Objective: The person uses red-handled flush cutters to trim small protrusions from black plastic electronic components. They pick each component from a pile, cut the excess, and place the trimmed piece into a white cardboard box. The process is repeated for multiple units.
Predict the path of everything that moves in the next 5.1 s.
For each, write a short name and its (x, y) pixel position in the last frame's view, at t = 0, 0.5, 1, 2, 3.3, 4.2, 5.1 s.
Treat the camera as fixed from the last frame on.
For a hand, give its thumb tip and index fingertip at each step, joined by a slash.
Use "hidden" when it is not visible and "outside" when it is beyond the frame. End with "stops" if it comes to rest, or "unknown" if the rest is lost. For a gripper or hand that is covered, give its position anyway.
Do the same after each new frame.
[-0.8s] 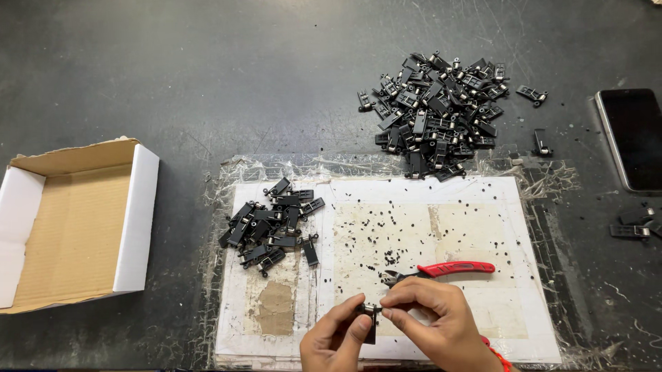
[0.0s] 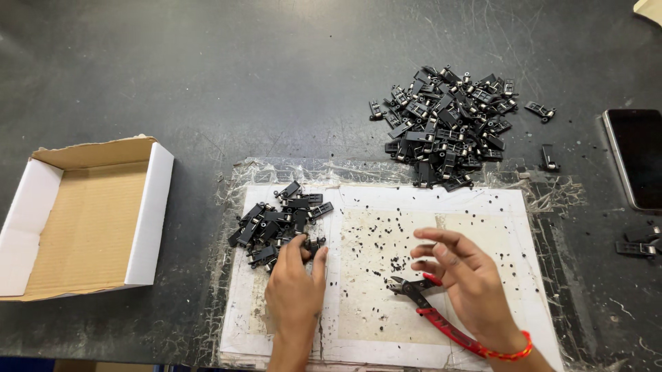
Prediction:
red-handled flush cutters: (420, 289) (420, 289) (420, 289) (422, 298) (406, 338) (402, 340) (424, 283)
black plastic component: (311, 247) (361, 326) (356, 330) (346, 339) (350, 343) stops
left hand: (322, 254)/(303, 242) (366, 334)/(362, 314) (351, 316)/(357, 317) (370, 328)/(370, 317) (375, 330)/(376, 325) (373, 329)/(371, 326) (384, 340)/(393, 343)
right hand: (446, 247)/(427, 235) (388, 330)/(387, 323) (381, 352)/(386, 348) (442, 331)/(429, 277) (417, 366)/(391, 314) (411, 366)/(389, 320) (397, 350)/(391, 333)

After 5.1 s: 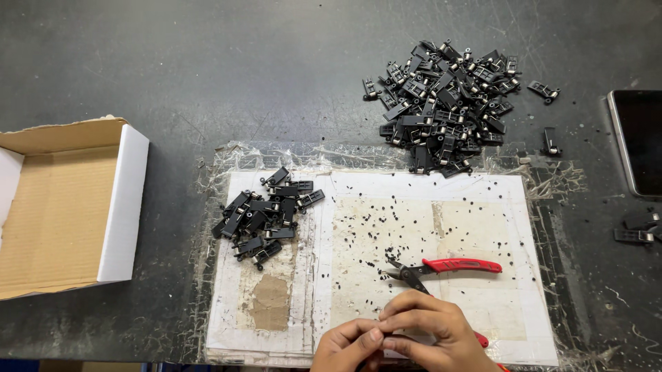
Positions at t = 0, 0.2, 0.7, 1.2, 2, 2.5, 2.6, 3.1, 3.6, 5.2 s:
black plastic component: (345, 337) (345, 336) (349, 317) (366, 325) hidden hidden hidden hidden hidden hidden
black plastic component: (267, 252) (267, 252) (267, 252) (267, 252) (269, 250) (324, 321) (350, 348) (361, 358) hidden (334, 309)
left hand: (377, 331)/(386, 332) (345, 306)/(350, 290) (357, 309)/(349, 292) (364, 322)/(356, 307) (268, 262)/(256, 246) (317, 310)/(321, 307) (340, 337)/(341, 334) (347, 343)/(361, 331) (290, 293)/(307, 289) (351, 289)/(353, 282)
right hand: (391, 344)/(385, 327) (391, 336)/(393, 322) (387, 327)/(382, 316) (392, 321)/(388, 310) (450, 238)/(435, 218) (378, 305)/(369, 303) (372, 319)/(364, 322) (375, 338)/(377, 343) (396, 316)/(391, 323) unknown

